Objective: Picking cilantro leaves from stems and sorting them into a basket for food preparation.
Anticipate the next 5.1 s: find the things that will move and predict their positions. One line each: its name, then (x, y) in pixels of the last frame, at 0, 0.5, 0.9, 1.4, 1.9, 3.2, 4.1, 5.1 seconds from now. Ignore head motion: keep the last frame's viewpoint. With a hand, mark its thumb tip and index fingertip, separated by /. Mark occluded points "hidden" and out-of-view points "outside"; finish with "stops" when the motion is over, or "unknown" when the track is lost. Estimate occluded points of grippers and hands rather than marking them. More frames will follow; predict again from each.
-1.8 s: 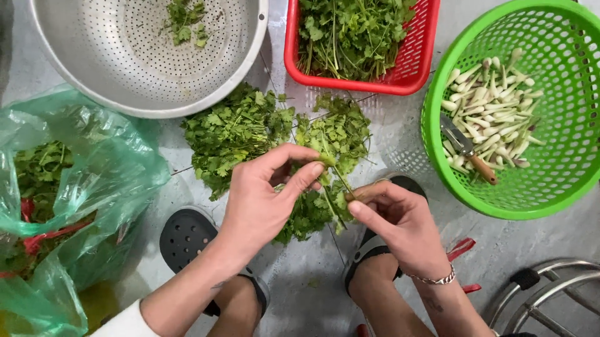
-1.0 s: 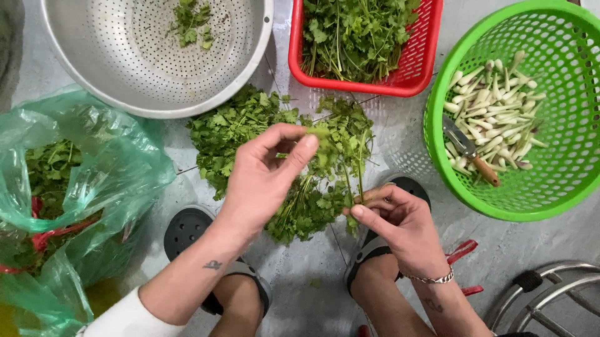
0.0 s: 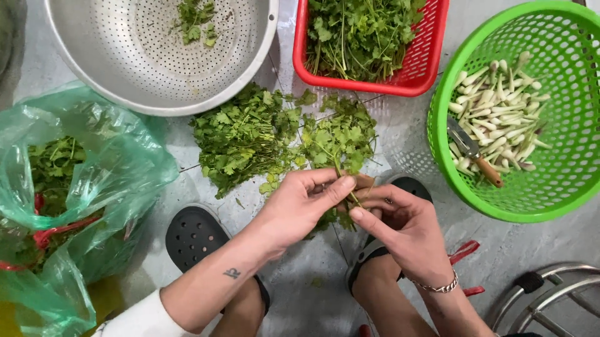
cilantro sprig with long stems: (339, 159) (320, 154) (291, 144) (301, 144) (329, 154) (341, 161) (332, 161) (291, 131)
left hand: (354, 183)/(370, 180) (330, 166)/(348, 164) (297, 149)/(316, 145) (309, 155)/(331, 154) (328, 165)/(354, 170) (341, 185)/(364, 176) (346, 184)/(349, 178) (300, 153)/(318, 154)
right hand: (354, 213)/(353, 200) (388, 186)/(368, 196) (405, 180)/(405, 213) (404, 168)/(398, 159) (332, 211)/(331, 189) (351, 193)/(358, 187) (361, 191)/(360, 189) (364, 189)/(363, 191)

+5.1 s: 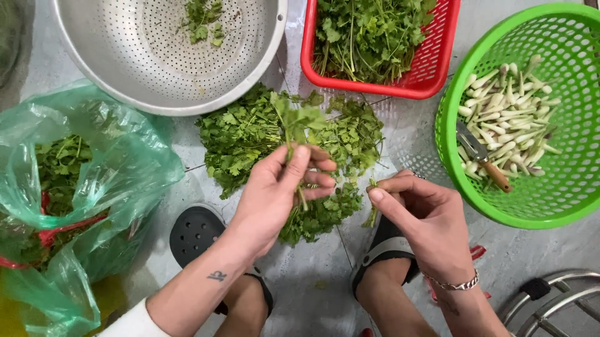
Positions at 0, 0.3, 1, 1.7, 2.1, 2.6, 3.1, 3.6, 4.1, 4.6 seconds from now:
cilantro sprig with long stems: (298, 133) (311, 132) (336, 163) (350, 174) (320, 120) (337, 33) hidden hidden hidden hidden
left hand: (306, 155)/(325, 157) (313, 160)/(329, 169) (351, 188)/(351, 161) (346, 189)/(351, 177) (322, 146)/(324, 120) (355, 68)/(337, 76) (325, 42)/(327, 18) (283, 212)/(284, 206) (279, 207)/(282, 203) (284, 212)/(290, 210)
right hand: (371, 193)/(370, 195) (365, 200)/(368, 199) (362, 204)/(365, 199) (357, 199)/(368, 209) (369, 169)/(369, 165) (370, 149)/(379, 149) (370, 168)/(376, 161) (360, 196)/(355, 186) (348, 217)/(360, 209) (362, 216)/(348, 196)

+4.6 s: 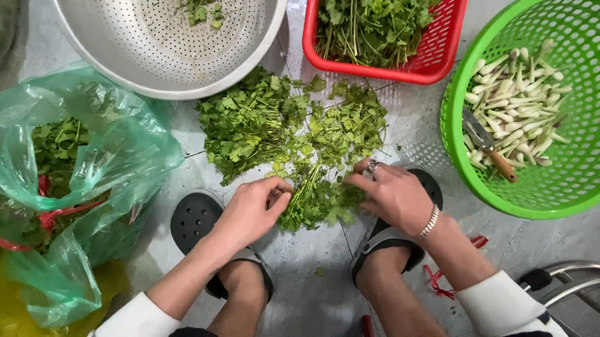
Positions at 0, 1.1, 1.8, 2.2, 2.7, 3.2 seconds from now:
leafy cilantro bunch: (339, 198) (335, 172) (333, 167) (339, 168) (438, 2) (386, 18)
left hand: (285, 199)/(291, 197) (338, 184)/(340, 165) (328, 176)/(334, 159) (335, 182)/(339, 179) (294, 163)/(303, 146) (303, 204)/(287, 198)
right hand: (364, 204)/(350, 184) (360, 185)/(343, 197) (332, 221)/(323, 177) (338, 202)/(328, 208) (428, 50)/(423, 57) (341, 150)/(340, 139)

